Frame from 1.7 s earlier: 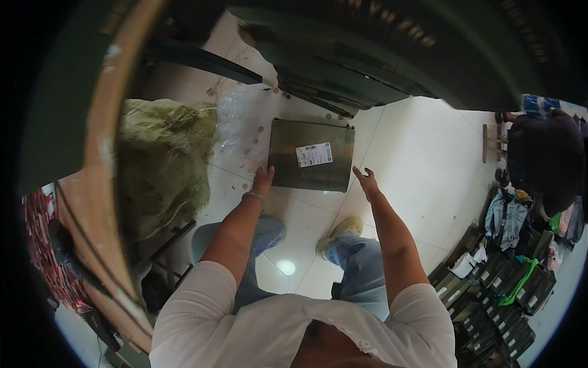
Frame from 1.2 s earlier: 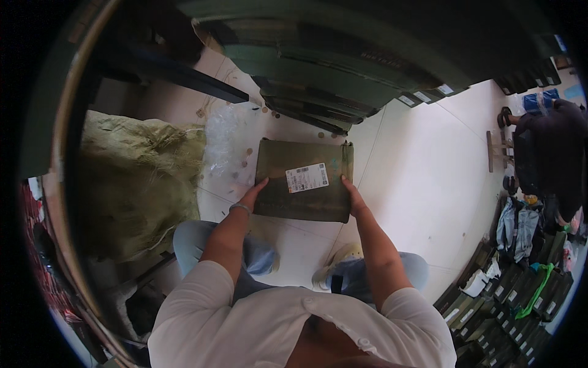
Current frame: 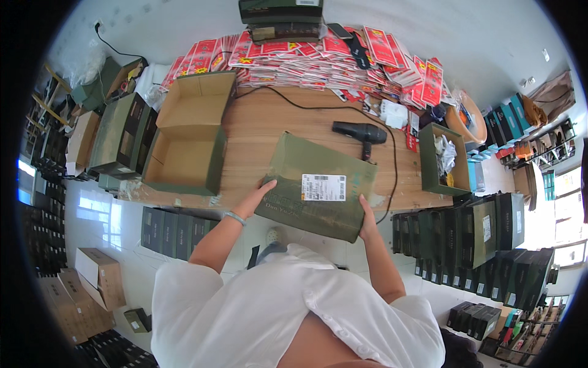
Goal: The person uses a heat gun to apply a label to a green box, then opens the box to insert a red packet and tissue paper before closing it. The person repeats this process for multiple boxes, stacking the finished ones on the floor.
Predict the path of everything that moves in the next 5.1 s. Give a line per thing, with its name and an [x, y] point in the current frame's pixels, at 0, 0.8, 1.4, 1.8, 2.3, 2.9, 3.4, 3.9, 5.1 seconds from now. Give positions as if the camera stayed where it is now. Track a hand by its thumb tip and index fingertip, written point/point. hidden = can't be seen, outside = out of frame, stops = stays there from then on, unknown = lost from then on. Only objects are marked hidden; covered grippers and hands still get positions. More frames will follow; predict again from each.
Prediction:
green shoe box with white shipping label: [317, 189] [286, 141] [291, 143] stops
white patterned tissue paper: hidden [279, 136] [278, 134] [286, 81] [288, 47] [178, 89] [180, 120] [182, 123] [184, 130]
left hand: [275, 181]/[275, 179] [216, 117]/[234, 122] [251, 182]/[248, 176] [248, 165]/[239, 159] [262, 96]/[226, 86] [156, 124]/[161, 123] [159, 145]/[162, 153] [165, 142]/[167, 148] [176, 177]/[173, 171]
right hand: [363, 195]/[351, 195] [353, 114]/[337, 127] [304, 151]/[309, 147] [330, 37]/[326, 33] outside outside [240, 33]/[242, 24] [226, 56]/[238, 48] [192, 176]/[190, 159]

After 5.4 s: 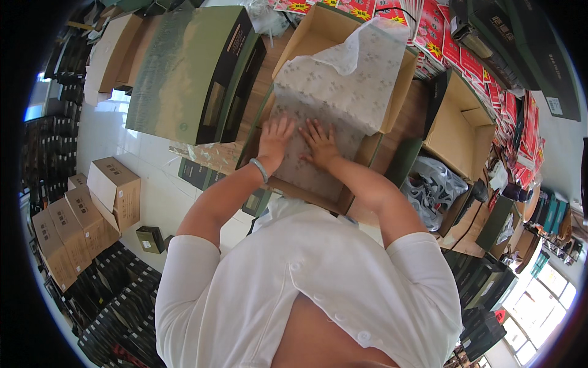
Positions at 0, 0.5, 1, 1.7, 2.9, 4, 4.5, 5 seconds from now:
white patterned tissue paper: [329, 109] [325, 111] [326, 108] [347, 102] stops
gray sneaker: [423, 204] [423, 204] [423, 204] [413, 198] [307, 154] [312, 179] stops
gray sneaker: [438, 178] [438, 178] [438, 178] [438, 178] [438, 178] [428, 179] [428, 178] [452, 186]
left hand: [282, 139]/[293, 118] [282, 170]/[292, 133] [297, 126]/[291, 105] [272, 154]/[267, 136] [261, 156]/[248, 142] [321, 165]/[326, 152] [333, 151]/[336, 138] [333, 162]/[330, 151]
right hand: [300, 157]/[302, 128] [314, 172]/[323, 134] [325, 140]/[337, 128] [412, 218]/[434, 199] [328, 184]/[342, 158] [418, 200]/[444, 171] [420, 190]/[436, 170] [445, 197]/[466, 183]

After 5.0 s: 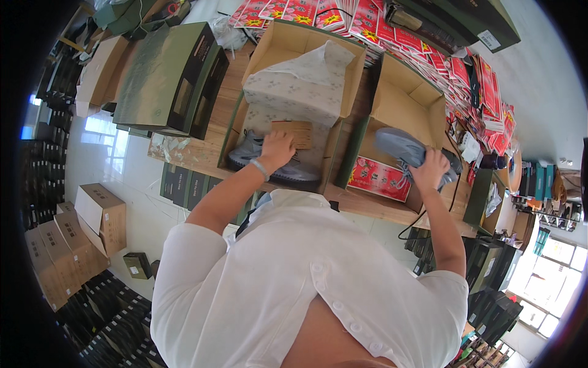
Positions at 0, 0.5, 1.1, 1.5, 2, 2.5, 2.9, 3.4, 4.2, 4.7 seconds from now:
gray sneaker: [274, 164] [277, 165] [272, 166] [275, 164] [273, 165] [289, 175] stops
gray sneaker: [415, 155] [296, 122] [288, 131] [280, 130] [279, 122] stops
red printed packet: [379, 178] [379, 178] [379, 178] [379, 178] [379, 178] [376, 133] [318, 133] [307, 131] [272, 145] [281, 146]
left hand: [294, 150]/[290, 142] [278, 155]/[274, 154] [273, 159]/[273, 154] [267, 156]/[267, 146] [261, 156]/[261, 146] [322, 170]/[327, 147] [297, 166]/[300, 146] [278, 152]/[281, 138] [252, 169]/[252, 158] [279, 167]/[283, 151]
right hand: [411, 166]/[427, 146] [290, 134]/[302, 106] [279, 138]/[285, 115] [302, 133]/[311, 113] [379, 179]/[385, 170] [395, 131]/[387, 127] [341, 125]/[332, 120] [332, 129]/[323, 124] [279, 132]/[282, 124] [385, 130]/[392, 122]

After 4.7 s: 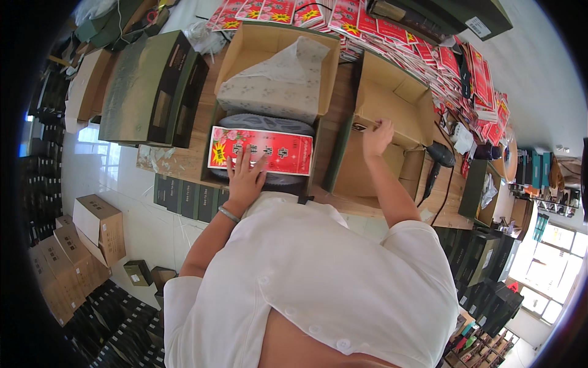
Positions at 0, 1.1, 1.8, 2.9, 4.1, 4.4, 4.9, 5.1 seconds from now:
white patterned tissue paper: [276, 85] [276, 85] [276, 85] [266, 89] [260, 163] [265, 168] [262, 161] [265, 151]
small printed card: [365, 128] [369, 131] [327, 117] hidden hidden hidden hidden hidden
left hand: [262, 171]/[266, 155] [261, 170]/[265, 155] [263, 171]/[266, 156] [240, 150]/[251, 144] [210, 215]/[201, 188] [212, 217]/[205, 185] [237, 194]/[236, 183] [242, 188]/[235, 185]
right hand: [371, 126]/[378, 118] [367, 141]/[370, 130] [338, 119]/[339, 117] [269, 111]/[256, 107] [311, 207]/[325, 192] [308, 222]/[321, 205] [269, 201]/[277, 192] [270, 195]/[283, 192]

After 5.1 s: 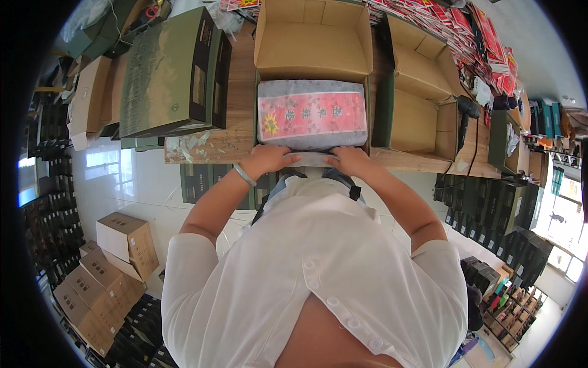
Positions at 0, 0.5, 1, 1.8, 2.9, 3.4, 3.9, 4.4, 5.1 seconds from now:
green shoe box: [312, 87] [312, 87] [312, 87] [315, 111] [269, 72] [216, 69] [231, 70] stops
left hand: [297, 158]/[286, 158] [292, 159]/[275, 162] [280, 151]/[269, 148] [228, 144]/[246, 136] [234, 136]/[247, 137] [261, 122]/[257, 114] [369, 140]/[359, 130] [341, 127]/[333, 124] [356, 124]/[342, 112]
right hand: [325, 161]/[335, 158] [331, 152]/[345, 161] [351, 113]/[357, 120] [374, 75]/[370, 69] [263, 125]/[265, 84] [273, 104]/[266, 88] [439, 78]/[441, 80] [444, 95]/[449, 86] [465, 137]/[450, 132]

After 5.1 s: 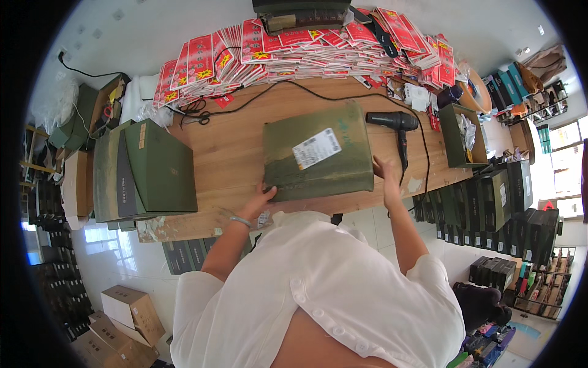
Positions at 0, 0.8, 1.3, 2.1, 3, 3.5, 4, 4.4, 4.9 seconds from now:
green shoe box with white shipping label: [318, 153] [293, 145] [312, 146] [309, 124] [306, 127] [306, 125] [302, 122] stops
black hair dryer: [396, 121] [396, 121] [391, 121] [407, 117] [374, 119] [371, 124] [367, 126] stops
left hand: [275, 185]/[266, 176] [276, 179]/[266, 138] [300, 188]/[282, 138] [292, 164]/[290, 117] [288, 147]/[275, 106] [286, 146]/[272, 106] [280, 141]/[267, 101] stops
right hand: [388, 161]/[378, 160] [402, 156]/[417, 155] [388, 143]/[389, 144] [406, 146]/[404, 151] [378, 155]/[382, 143] [376, 157]/[382, 143] [374, 163]/[380, 147] stops

